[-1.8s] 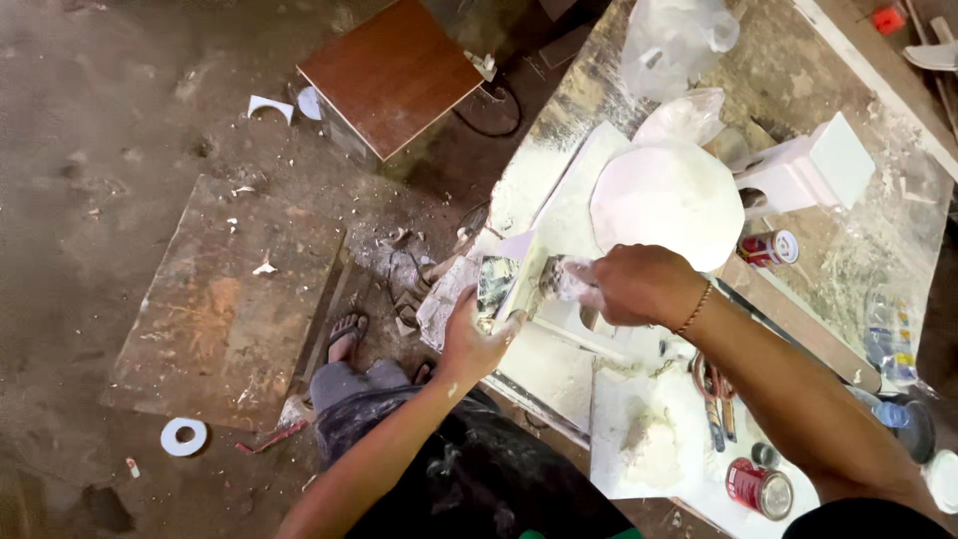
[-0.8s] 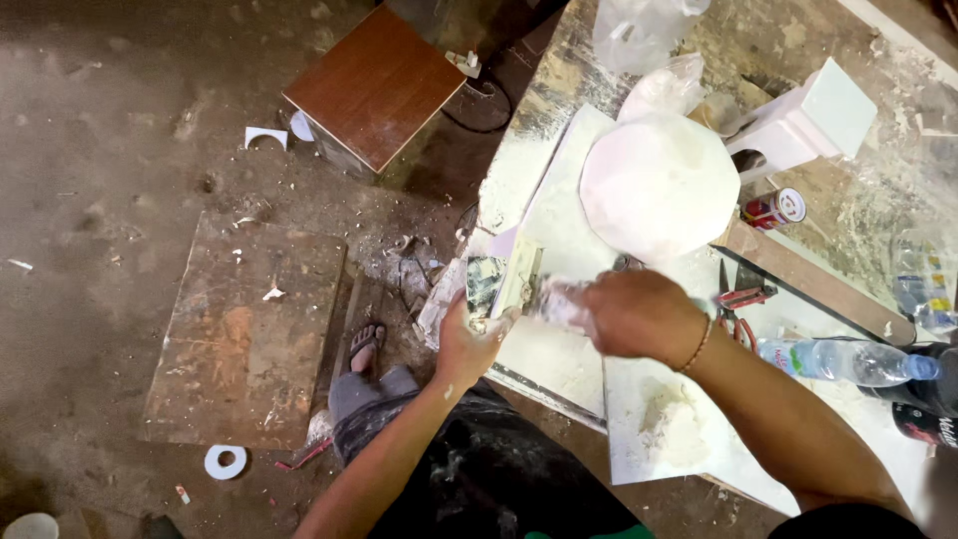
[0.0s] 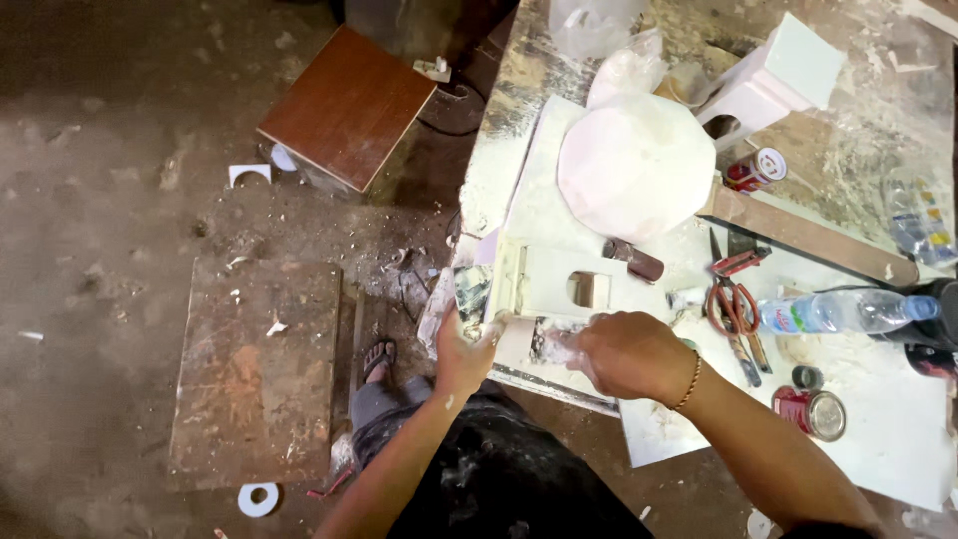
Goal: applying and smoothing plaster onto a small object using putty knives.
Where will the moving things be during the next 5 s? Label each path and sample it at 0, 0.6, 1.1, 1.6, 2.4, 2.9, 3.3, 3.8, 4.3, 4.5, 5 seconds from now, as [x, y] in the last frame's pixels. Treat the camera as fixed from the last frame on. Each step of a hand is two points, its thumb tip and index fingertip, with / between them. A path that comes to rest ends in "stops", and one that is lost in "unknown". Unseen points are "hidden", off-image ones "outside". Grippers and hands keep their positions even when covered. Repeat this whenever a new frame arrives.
narrow dark-bladed putty knife: [472, 302] [417, 350] [440, 352] [435, 295] [521, 296] [517, 270] [515, 305] [505, 322] [460, 278] [494, 304] [497, 330]
wide green-handled putty knife: [566, 346] [590, 343] [470, 321] [485, 335] [600, 305] [583, 320] [600, 291] [631, 277] [565, 303] [562, 308] [596, 291]
left hand: [501, 317]/[475, 295] [453, 369]/[417, 336] [448, 368]/[442, 326] [452, 328]/[428, 285] [514, 329]/[531, 276] [529, 274]/[506, 237] [508, 322]/[494, 285] [508, 350]/[516, 315] [493, 313]/[424, 281] [504, 329]/[499, 300] [501, 355]/[488, 309]
right hand: [582, 352]/[554, 339] [587, 369]/[593, 323] [459, 338]/[454, 289] [496, 367]/[480, 311] [618, 305]/[601, 242] [590, 327]/[574, 268] [598, 294]/[577, 245] [617, 271]/[595, 203] [563, 326]/[563, 259] [538, 317]/[538, 256] [591, 271]/[579, 210]

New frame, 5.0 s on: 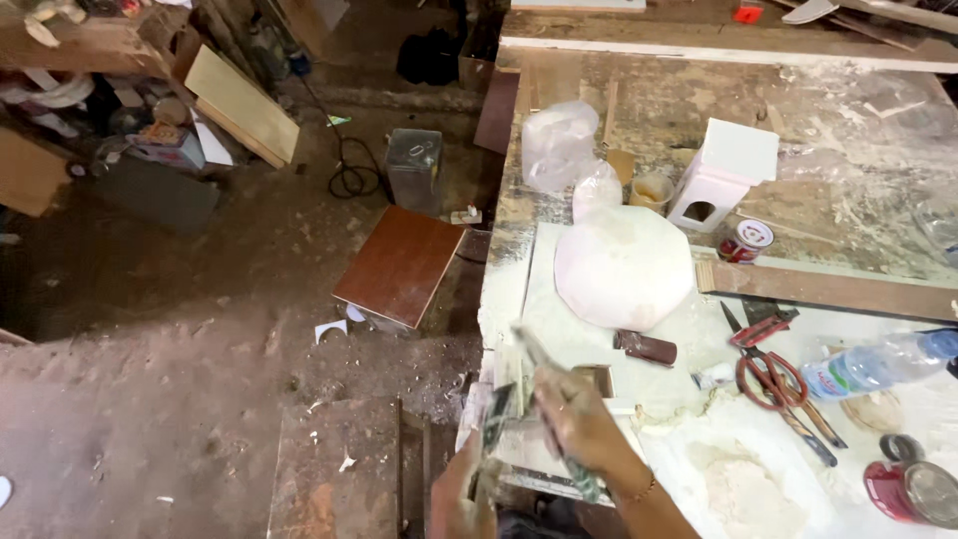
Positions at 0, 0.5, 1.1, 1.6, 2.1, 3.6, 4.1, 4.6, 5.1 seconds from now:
narrow dark-bladed putty knife: [488, 437] [474, 425] [477, 452] [451, 402] [429, 403] [423, 461] [481, 408] stops
wide green-handled putty knife: [548, 389] [526, 409] [562, 365] [490, 451] [526, 416] [572, 403] [531, 395] [537, 366] [530, 398]
small white model tower with arched opening: [569, 383] [569, 383] [569, 383] [569, 383] [569, 383] [569, 383] [547, 375] [536, 380] [543, 374]
left hand: [493, 460]/[480, 420] [483, 462]/[469, 414] [494, 476]/[487, 447] [461, 444]/[451, 397] [422, 423]/[408, 392] [447, 465]/[443, 464] [505, 420]/[474, 414] [497, 425]/[487, 423] [498, 418]/[488, 408]
right hand: [532, 374]/[526, 327] [516, 402]/[506, 356] [552, 377]/[561, 320] [515, 466]/[490, 411] [527, 409]/[536, 381] [563, 423]/[541, 386] [552, 420]/[533, 417] [540, 387]/[545, 393] [525, 412]/[534, 412]

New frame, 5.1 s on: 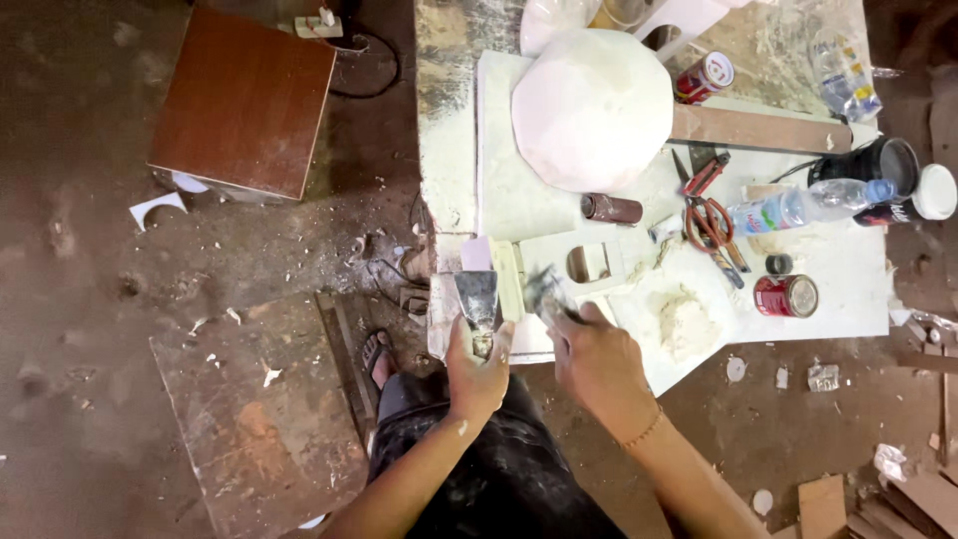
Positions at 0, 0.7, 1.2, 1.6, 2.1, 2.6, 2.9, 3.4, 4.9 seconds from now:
narrow dark-bladed putty knife: [479, 313] [477, 243] [477, 247] [483, 242] [481, 243] [506, 266] [519, 325] [578, 386] [654, 320]
wide green-handled putty knife: [554, 302] [565, 305] [548, 301] [552, 292] [570, 321] [594, 373] [666, 405] [735, 361] [730, 346]
left hand: [506, 323]/[486, 311] [500, 274]/[462, 239] [500, 272]/[469, 240] [505, 269]/[474, 237] [499, 269]/[469, 242] [536, 300]/[480, 243] [538, 332]/[497, 279] [599, 399]/[569, 372] [667, 337]/[633, 293]
right hand: [557, 321]/[556, 315] [559, 336]/[572, 321] [546, 327]/[552, 306] [552, 324]/[554, 295] [553, 342]/[561, 301] [576, 393]/[604, 351] [645, 412]/[671, 375] [736, 369]/[734, 348] [743, 361]/[724, 349]

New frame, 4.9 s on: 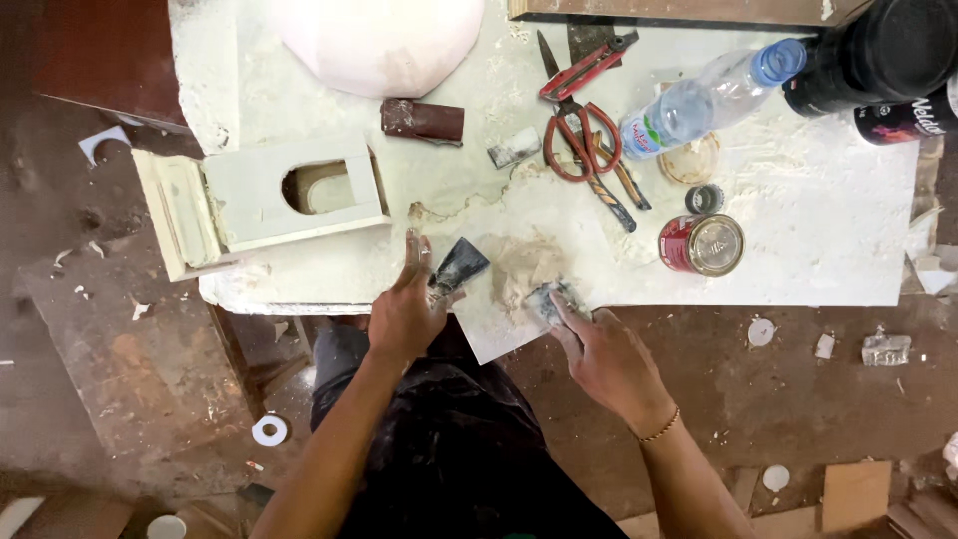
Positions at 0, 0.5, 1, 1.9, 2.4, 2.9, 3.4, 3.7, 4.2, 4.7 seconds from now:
narrow dark-bladed putty knife: [452, 273] [456, 271] [457, 273] [459, 272] [457, 269] [448, 275] [251, 355] [173, 332] [134, 307] [180, 215]
wide green-handled putty knife: [560, 310] [555, 283] [558, 304] [563, 300] [540, 266] [554, 325] [361, 345] [288, 228] [232, 256] [229, 204]
left hand: [468, 295]/[428, 236] [461, 302]/[430, 240] [463, 295]/[425, 239] [453, 297]/[426, 242] [443, 301]/[425, 246] [429, 296]/[407, 237] [231, 397]/[242, 348] [178, 367]/[196, 383] [118, 331]/[162, 306] [213, 248]/[206, 257]
right hand: [563, 332]/[560, 314] [556, 311]/[556, 302] [559, 333]/[552, 305] [565, 327]/[567, 323] [543, 309]/[537, 294] [544, 350]/[550, 344] [377, 332]/[362, 341] [271, 260]/[294, 301] [212, 249]/[215, 216] [251, 225]/[239, 213]

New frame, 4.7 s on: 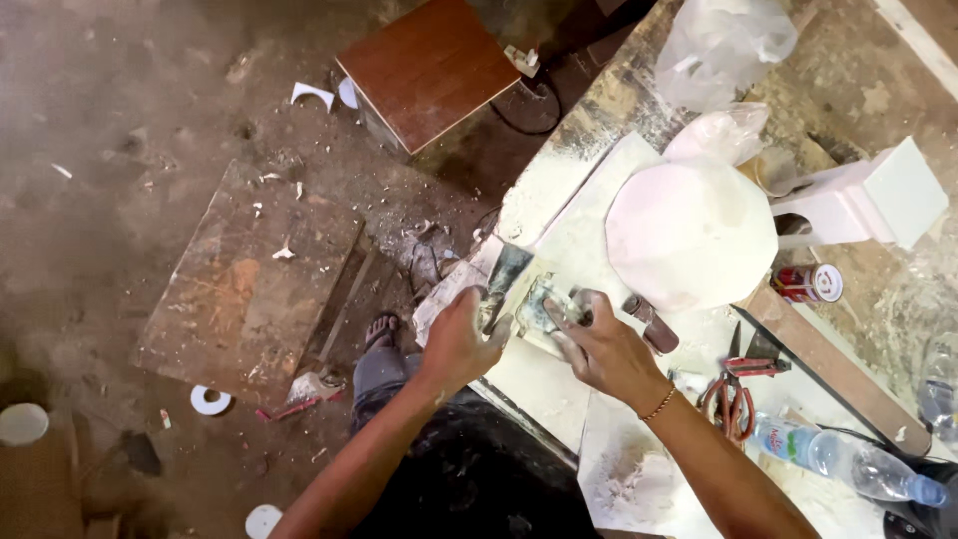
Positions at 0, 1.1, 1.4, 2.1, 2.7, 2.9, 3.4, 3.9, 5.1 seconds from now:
narrow dark-bladed putty knife: [500, 284] [491, 286] [491, 283] [493, 283] [481, 311] [478, 307] [475, 310] [473, 310] [473, 300]
wide green-handled putty knife: [551, 311] [559, 326] [570, 300] [584, 314] [547, 330] [542, 360] [553, 362] [570, 342] [556, 304]
left hand: [511, 324]/[483, 316] [505, 327]/[481, 312] [506, 324]/[479, 306] [507, 324]/[480, 308] [489, 338]/[480, 303] [487, 336]/[479, 304] [483, 339]/[474, 302] [483, 338]/[473, 308] [501, 335]/[482, 292]
right hand: [561, 338]/[547, 318] [563, 352]/[555, 339] [578, 322]/[568, 308] [586, 345]/[575, 302] [567, 360]/[557, 331] [566, 381]/[551, 371] [564, 390]/[548, 356] [592, 378]/[560, 354] [559, 324]/[560, 302]

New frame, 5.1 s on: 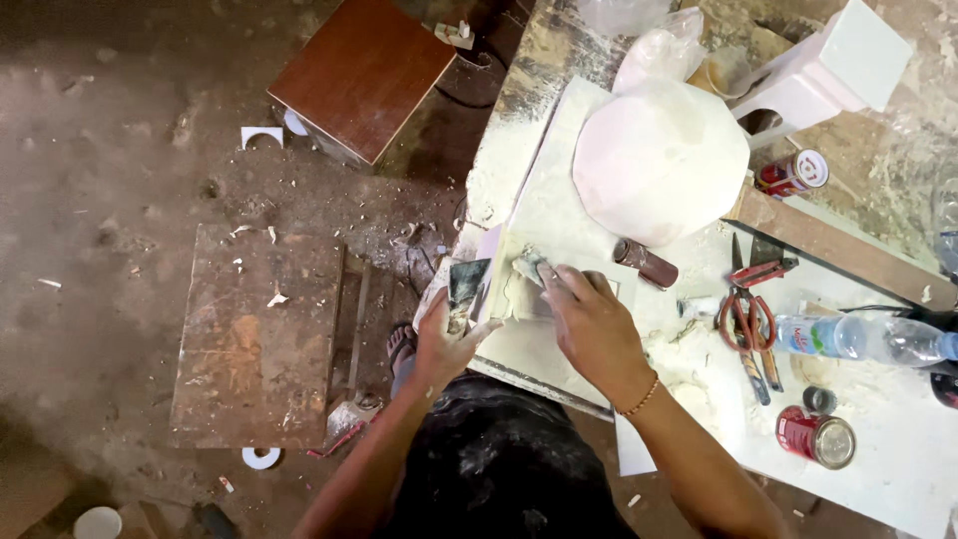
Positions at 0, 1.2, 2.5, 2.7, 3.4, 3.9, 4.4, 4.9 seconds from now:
narrow dark-bladed putty knife: [463, 295] [446, 258] [479, 413] [414, 333] [486, 222] stops
wide green-handled putty knife: [540, 275] [557, 396] [599, 520] [598, 438] [545, 368] [589, 351] [615, 372] [616, 347]
left hand: [499, 320]/[469, 285] [434, 283]/[456, 285] [428, 419]/[463, 399] [436, 347]/[436, 345] [511, 242]/[461, 215] [506, 258]/[482, 229] stops
right hand: [550, 294]/[545, 272] [582, 388]/[543, 383] outside/[553, 492] [609, 450]/[563, 450] [521, 382]/[540, 352] [574, 368]/[591, 342] [599, 386]/[617, 358] [611, 369]/[629, 346]

